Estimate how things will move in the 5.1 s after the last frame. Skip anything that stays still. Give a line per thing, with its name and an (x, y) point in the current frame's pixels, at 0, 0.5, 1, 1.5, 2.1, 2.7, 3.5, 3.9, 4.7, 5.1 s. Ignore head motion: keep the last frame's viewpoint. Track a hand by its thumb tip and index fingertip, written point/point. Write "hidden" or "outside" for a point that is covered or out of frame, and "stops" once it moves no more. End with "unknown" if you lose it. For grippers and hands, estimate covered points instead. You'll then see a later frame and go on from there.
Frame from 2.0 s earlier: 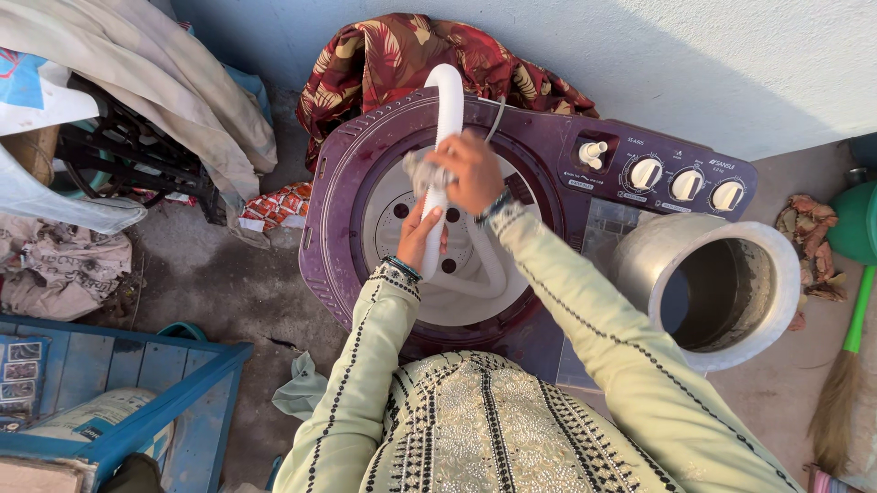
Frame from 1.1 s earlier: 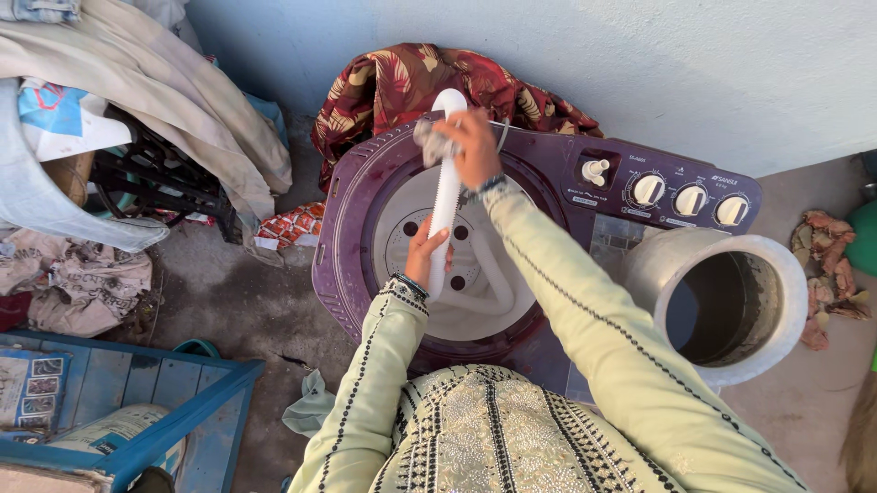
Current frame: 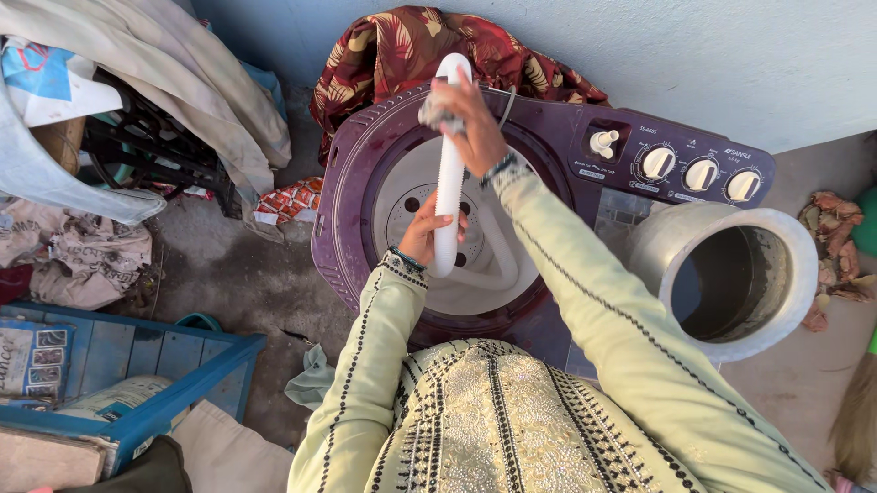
white corrugated drain hose: (449, 185) (451, 154) (457, 157) (454, 180) (455, 203) (472, 209) (485, 212) (481, 218) (484, 160) (491, 219)
small grey cleaning rag: (440, 112) (430, 191) (444, 192) (495, 162) (436, 176) (460, 179) (490, 162) (486, 181) (478, 193) (496, 176)
left hand: (450, 217)/(459, 187) (433, 205)/(443, 196) (443, 214)/(445, 203) (441, 207)/(448, 202) (447, 214)/(457, 195) (493, 240)/(484, 230) (502, 240)/(482, 227) (494, 239)/(488, 227) (502, 236)/(493, 228) (500, 255)/(497, 251)
right hand: (443, 126)/(434, 111) (446, 206)/(422, 175) (433, 217)/(465, 187) (494, 168)/(510, 153) (440, 169)/(449, 145) (458, 166)/(450, 166) (481, 152)/(487, 149) (495, 162)/(452, 153) (477, 177)/(493, 146) (503, 163)/(459, 133)

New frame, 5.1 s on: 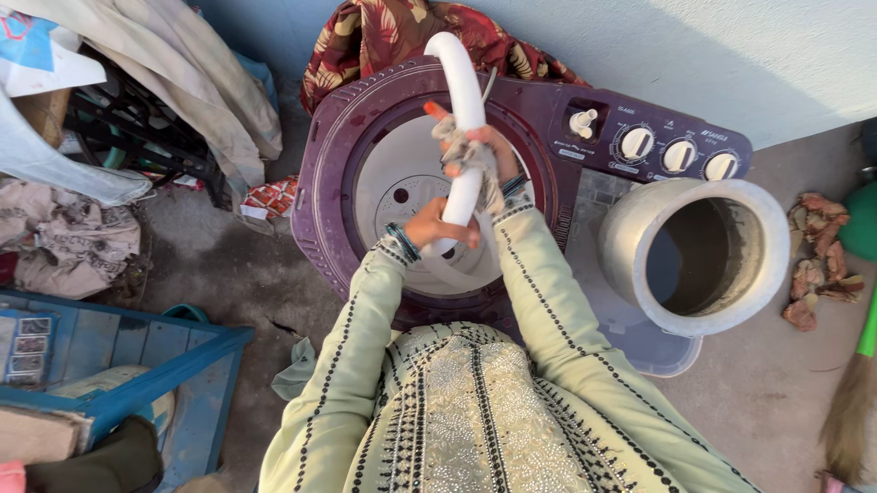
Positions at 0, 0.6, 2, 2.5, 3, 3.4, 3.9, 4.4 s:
white corrugated drain hose: (463, 196) (454, 125) (466, 208) (468, 197) (466, 126) (467, 206) (465, 123) (471, 183)
small grey cleaning rag: (466, 152) (459, 141) (469, 170) (476, 166) (468, 158) (482, 174) (450, 165) (487, 133)
left hand: (474, 232)/(472, 229) (473, 204)/(451, 207) (480, 232)/(472, 224) (485, 227)/(475, 229) (487, 210)/(469, 213) (482, 228)/(476, 227) (462, 205)/(456, 211) (484, 228)/(474, 231)
right hand: (470, 137)/(429, 112) (442, 147)/(503, 91) (466, 149)/(461, 150) (476, 149)/(456, 146) (452, 150)/(473, 142) (489, 155)/(464, 159) (443, 146)/(449, 136) (500, 113)/(475, 112)

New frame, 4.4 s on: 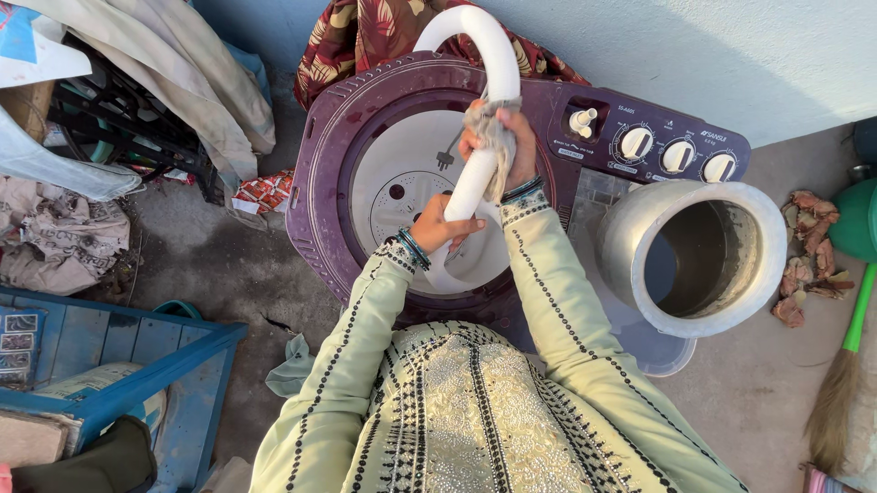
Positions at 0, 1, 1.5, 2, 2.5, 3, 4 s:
white corrugated drain hose: (471, 182) (474, 208) (457, 201) (484, 190) (472, 180) (441, 105) (469, 201)
small grey cleaning rag: (491, 131) (481, 166) (458, 165) (494, 133) (481, 127) (452, 125) (491, 157)
left hand: (483, 227)/(472, 230) (480, 231)/(474, 221) (472, 224)/(466, 211) (479, 224)/(476, 205) (484, 218)/(477, 210) (479, 220)/(455, 194) (476, 232)/(471, 221)
right hand: (504, 113)/(479, 110) (481, 148)/(464, 144) (448, 142)/(443, 138) (493, 102)/(478, 102) (481, 100)/(460, 98) (443, 136)/(466, 118) (497, 129)/(476, 133)

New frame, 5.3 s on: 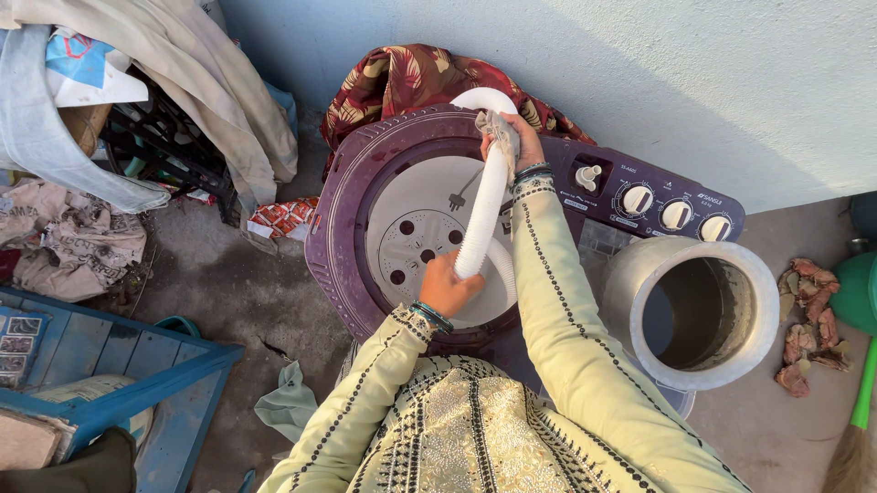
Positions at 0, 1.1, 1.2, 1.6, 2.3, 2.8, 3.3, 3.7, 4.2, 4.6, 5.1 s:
white corrugated drain hose: (482, 222) (489, 246) (487, 249) (476, 173) (491, 224) (501, 161) (507, 246) (506, 244) (503, 251) (512, 253) (493, 238)
small grey cleaning rag: (499, 136) (498, 194) (491, 203) (475, 217) (504, 177) (485, 204) (531, 209) (512, 200) (513, 201) (546, 215) (507, 192)
left hand: (477, 277)/(471, 264) (502, 274)/(489, 273) (502, 272)/(490, 273) (491, 257)/(489, 244) (502, 255)/(485, 247) (492, 240)/(486, 235) (511, 282)/(499, 283) (514, 263)/(503, 256) (511, 262)/(506, 243) (516, 283)/(507, 281) (508, 250)/(498, 245)
right hand: (504, 113)/(489, 126) (496, 171)/(488, 175) (489, 180)/(489, 180) (461, 209)/(485, 181) (504, 156)/(501, 161) (483, 182)/(477, 182) (537, 190)/(513, 192) (509, 185)/(502, 177) (508, 180)/(509, 174) (565, 199)/(535, 204) (511, 170)/(511, 165)

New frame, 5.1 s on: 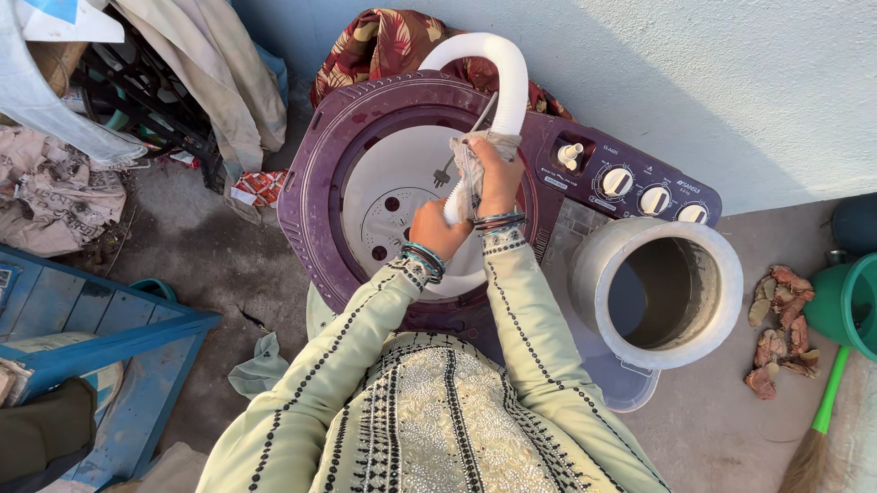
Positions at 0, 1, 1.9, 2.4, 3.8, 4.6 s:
white corrugated drain hose: (456, 210) (461, 218) (469, 226) (471, 215) (486, 215) (482, 208)
small grey cleaning rag: (471, 163) (480, 189) (483, 198) (490, 177) (521, 175) (509, 166)
left hand: (471, 223)/(462, 218) (478, 244)/(473, 240) (470, 257)/(464, 256) (467, 262)/(465, 263) (485, 267)/(475, 265) (475, 232)/(456, 222)
right hand: (475, 139)/(477, 135) (488, 173)/(469, 175) (481, 181)/(467, 153) (500, 160)/(472, 136) (531, 153)/(503, 126) (500, 156)/(503, 150)

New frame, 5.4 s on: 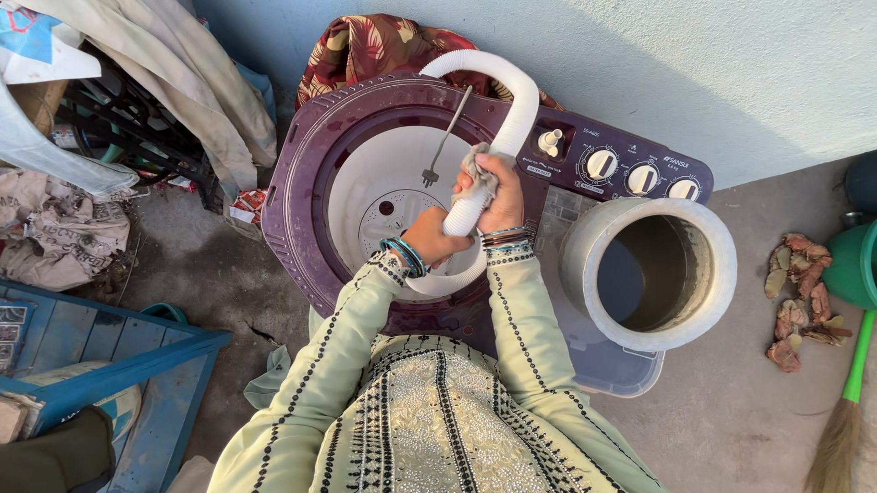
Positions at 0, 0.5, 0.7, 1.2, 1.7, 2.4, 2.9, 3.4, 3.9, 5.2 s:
white corrugated drain hose: (466, 211) (460, 222) (454, 207) (455, 191) (456, 176) (468, 171) (464, 193) (468, 177) (470, 204) (449, 218)
small grey cleaning rag: (481, 168) (487, 194) (477, 177) (503, 169) (497, 164) (503, 159) (495, 155) (502, 157) (530, 154) (482, 203)
left hand: (468, 245)/(455, 249) (464, 250)/(452, 251) (462, 238)/(455, 238) (442, 221)/(441, 208) (444, 185)/(431, 171) (472, 188)/(453, 170) (471, 220)/(466, 207) (446, 191)/(437, 162) (465, 252)/(470, 239) (455, 259)/(450, 252)
right hand: (483, 159)/(476, 157) (503, 188)/(478, 175) (484, 171)/(479, 162) (532, 150)/(505, 134) (516, 136)/(506, 141) (518, 125)/(515, 126) (501, 157)/(495, 131) (517, 126)/(508, 134) (548, 135)/(527, 124) (486, 179)/(478, 167)

